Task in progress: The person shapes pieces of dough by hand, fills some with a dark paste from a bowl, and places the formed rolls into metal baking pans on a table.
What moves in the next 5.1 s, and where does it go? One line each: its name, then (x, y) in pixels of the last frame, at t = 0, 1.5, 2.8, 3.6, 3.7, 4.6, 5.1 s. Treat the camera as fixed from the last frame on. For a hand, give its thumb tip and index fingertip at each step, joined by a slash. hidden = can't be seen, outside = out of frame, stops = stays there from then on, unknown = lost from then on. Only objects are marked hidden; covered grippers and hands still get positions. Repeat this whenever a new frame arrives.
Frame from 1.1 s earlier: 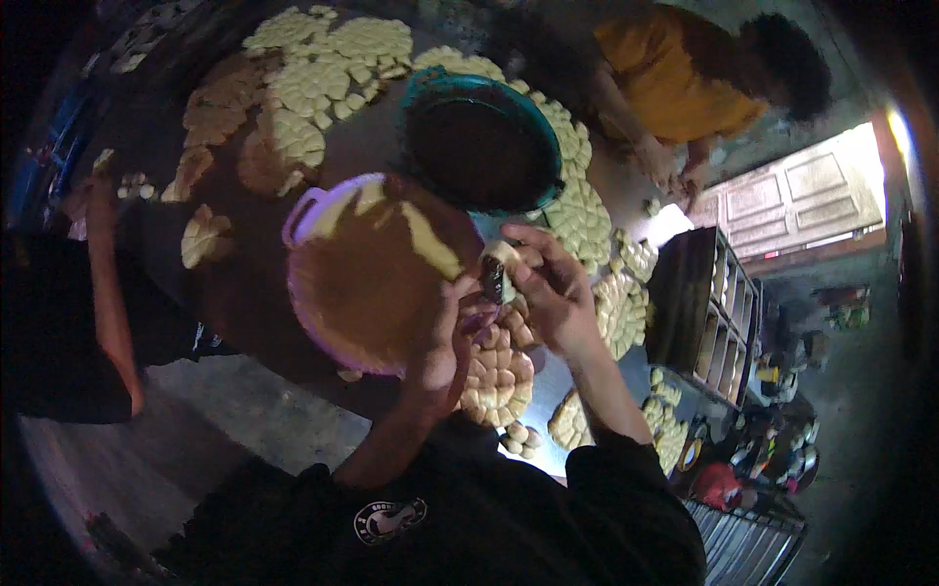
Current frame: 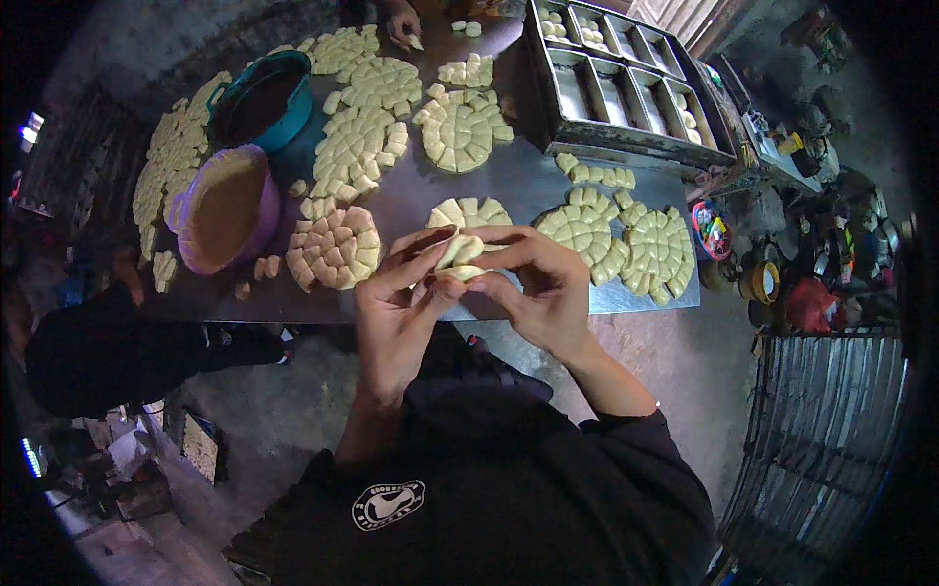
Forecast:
filled dough roll: (461, 256) (371, 331) (425, 303) stops
filled dough roll: hidden hidden (530, 186) hidden hidden hidden (273, 209)
left hand: (460, 281)/(448, 233) (365, 328)/(379, 323) (463, 268)/(458, 245) (222, 224)/(224, 184) (201, 239)/(209, 204) (217, 202)/(227, 187) (248, 216)/(268, 199)
right hand: (473, 283)/(469, 257) (366, 339)/(389, 318) (545, 180)/(537, 173) (257, 217)/(260, 168) (222, 225)/(231, 170) (253, 127)/(248, 121) (279, 216)/(280, 188)

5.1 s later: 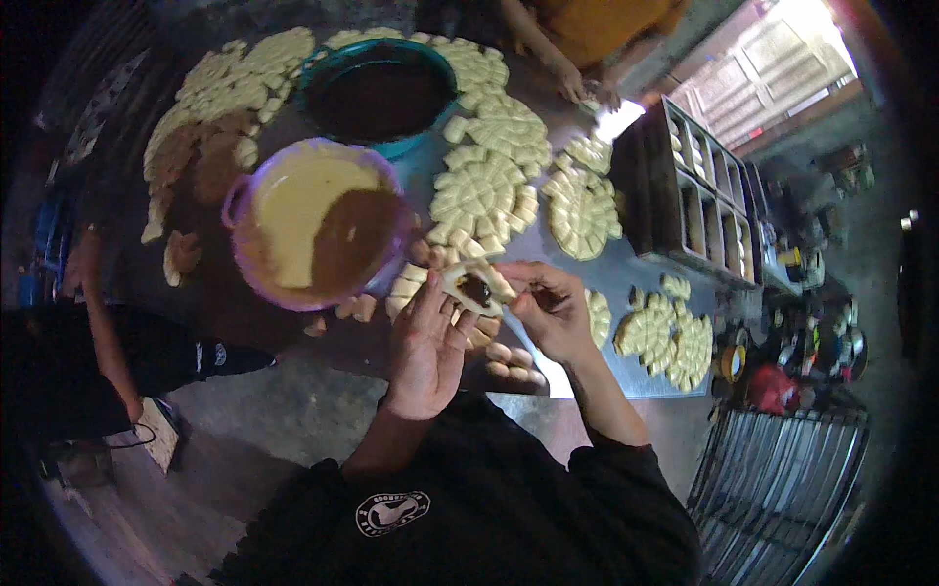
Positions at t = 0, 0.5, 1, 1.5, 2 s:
filled dough roll: (477, 287) (615, 399) (637, 459) (571, 431) (494, 366)
left hand: (430, 280)/(448, 260) (607, 395)/(614, 374) (631, 450)/(636, 434) (559, 418)/(567, 413) (498, 377)/(501, 350)
right hand: (502, 306)/(493, 265) (617, 428)/(629, 414) (644, 466)/(654, 458) (572, 450)/(587, 416) (544, 373)/(550, 359)

